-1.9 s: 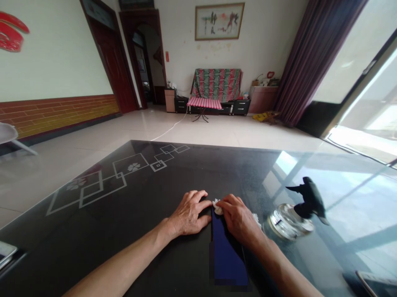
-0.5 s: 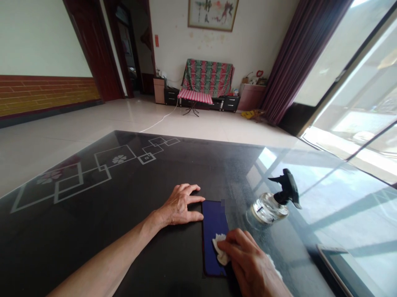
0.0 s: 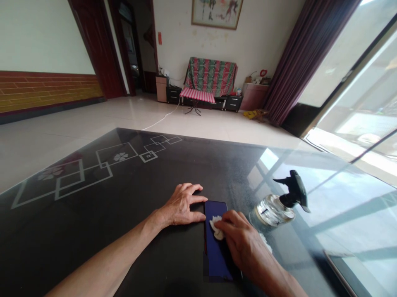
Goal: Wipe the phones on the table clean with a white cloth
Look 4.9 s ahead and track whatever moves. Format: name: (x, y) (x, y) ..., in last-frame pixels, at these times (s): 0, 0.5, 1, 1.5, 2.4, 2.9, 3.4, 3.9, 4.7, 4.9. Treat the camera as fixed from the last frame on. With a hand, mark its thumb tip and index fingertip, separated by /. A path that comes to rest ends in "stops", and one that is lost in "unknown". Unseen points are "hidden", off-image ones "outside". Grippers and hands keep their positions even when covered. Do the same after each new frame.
white cloth: (218, 228) (210, 210) (216, 267) (211, 217) (210, 250) (210, 211) (221, 202) (228, 229) (218, 215) (222, 217)
right hand: (227, 228)/(212, 229) (218, 212)/(206, 211) (226, 270)/(208, 266) (219, 218)/(206, 218) (222, 258)/(205, 252) (213, 212)/(207, 212) (225, 202)/(220, 203) (232, 231)/(226, 231) (227, 220)/(217, 213) (235, 230)/(222, 214)

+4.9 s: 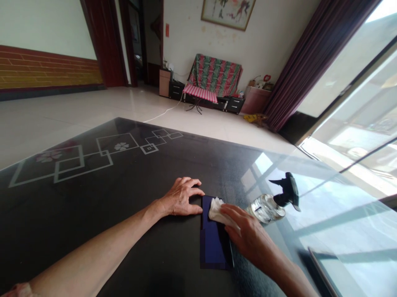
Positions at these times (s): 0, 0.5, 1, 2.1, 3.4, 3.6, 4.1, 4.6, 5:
white cloth: (218, 211) (217, 202) (215, 231) (218, 206) (223, 234) (221, 233) (229, 233) (221, 209) (216, 200)
left hand: (201, 212)/(204, 197) (202, 212)/(204, 197) (200, 212)/(204, 197) (195, 206)/(201, 195) stops
right hand: (230, 224)/(218, 208) (231, 210)/(218, 206) (221, 249)/(203, 241) (217, 215)/(203, 210) (217, 251)/(209, 250) (216, 249)/(208, 248) (225, 247)/(217, 249) (218, 217)/(211, 220) (213, 205)/(207, 207)

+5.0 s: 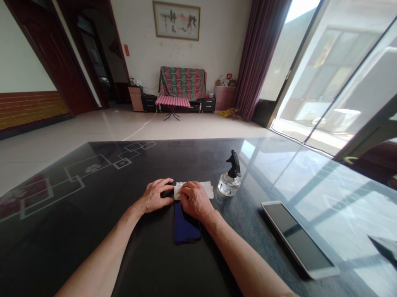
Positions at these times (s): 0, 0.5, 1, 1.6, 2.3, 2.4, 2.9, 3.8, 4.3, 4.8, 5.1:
white cloth: (186, 189) (189, 187) (191, 203) (191, 230) (181, 190) (180, 191) (178, 197) (177, 219) (178, 192) (187, 188) (190, 197)
right hand: (184, 194)/(179, 197) (189, 190)/(185, 194) (193, 207)/(188, 212) (195, 233)/(189, 242) (184, 190)/(182, 193) (182, 191)/(180, 195) (181, 197)/(177, 202) (183, 219)/(175, 225) (181, 192)/(176, 195) (189, 188)/(185, 191) (193, 197)/(188, 198)

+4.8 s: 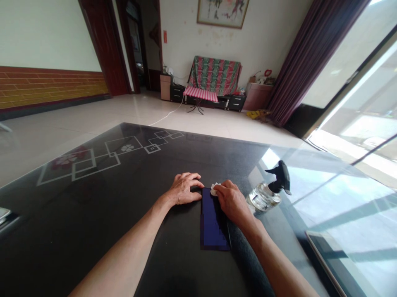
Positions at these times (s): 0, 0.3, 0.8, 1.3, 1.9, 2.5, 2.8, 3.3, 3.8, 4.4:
white cloth: (215, 190) (219, 200) (225, 234) (212, 239) (222, 231) (210, 224) (222, 216) (206, 213) (214, 206) (216, 199)
right hand: (218, 190)/(212, 191) (223, 201)/(215, 201) (233, 240)/(221, 239) (219, 244)/(207, 245) (229, 235)/(217, 235) (218, 229)/(207, 228) (228, 218)/(218, 214) (216, 218)/(206, 220) (223, 216)/(212, 212) (225, 206)/(214, 201)

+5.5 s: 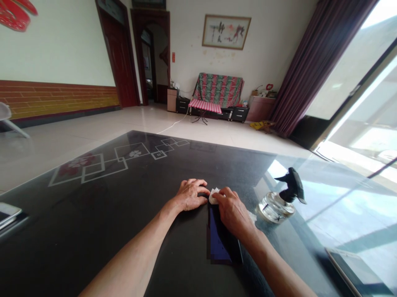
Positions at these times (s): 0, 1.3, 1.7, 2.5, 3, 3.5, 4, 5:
white cloth: (215, 196) (213, 207) (213, 219) (219, 240) (218, 208) (211, 200) (219, 198) (221, 200)
right hand: (222, 201)/(211, 200) (222, 211)/(209, 210) (222, 220)/(208, 222) (229, 239)/(214, 248) (224, 213)/(212, 210) (216, 201)/(209, 199) (223, 198)/(219, 201) (228, 203)/(220, 203)

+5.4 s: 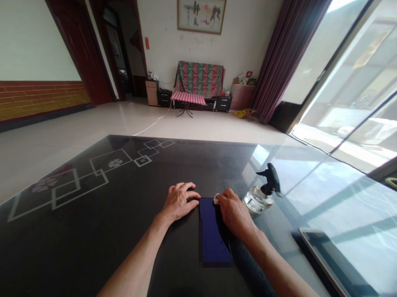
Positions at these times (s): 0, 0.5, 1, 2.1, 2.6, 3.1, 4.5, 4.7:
white cloth: (216, 199) (221, 222) (217, 206) (228, 252) (227, 259) (210, 262) (211, 236) (217, 219)
right hand: (221, 201)/(216, 203) (229, 226)/(221, 231) (224, 208)/(217, 211) (237, 258)/(226, 259) (237, 267)/(224, 265) (217, 267)/(209, 274) (219, 240)/(210, 243) (223, 223)/(213, 224)

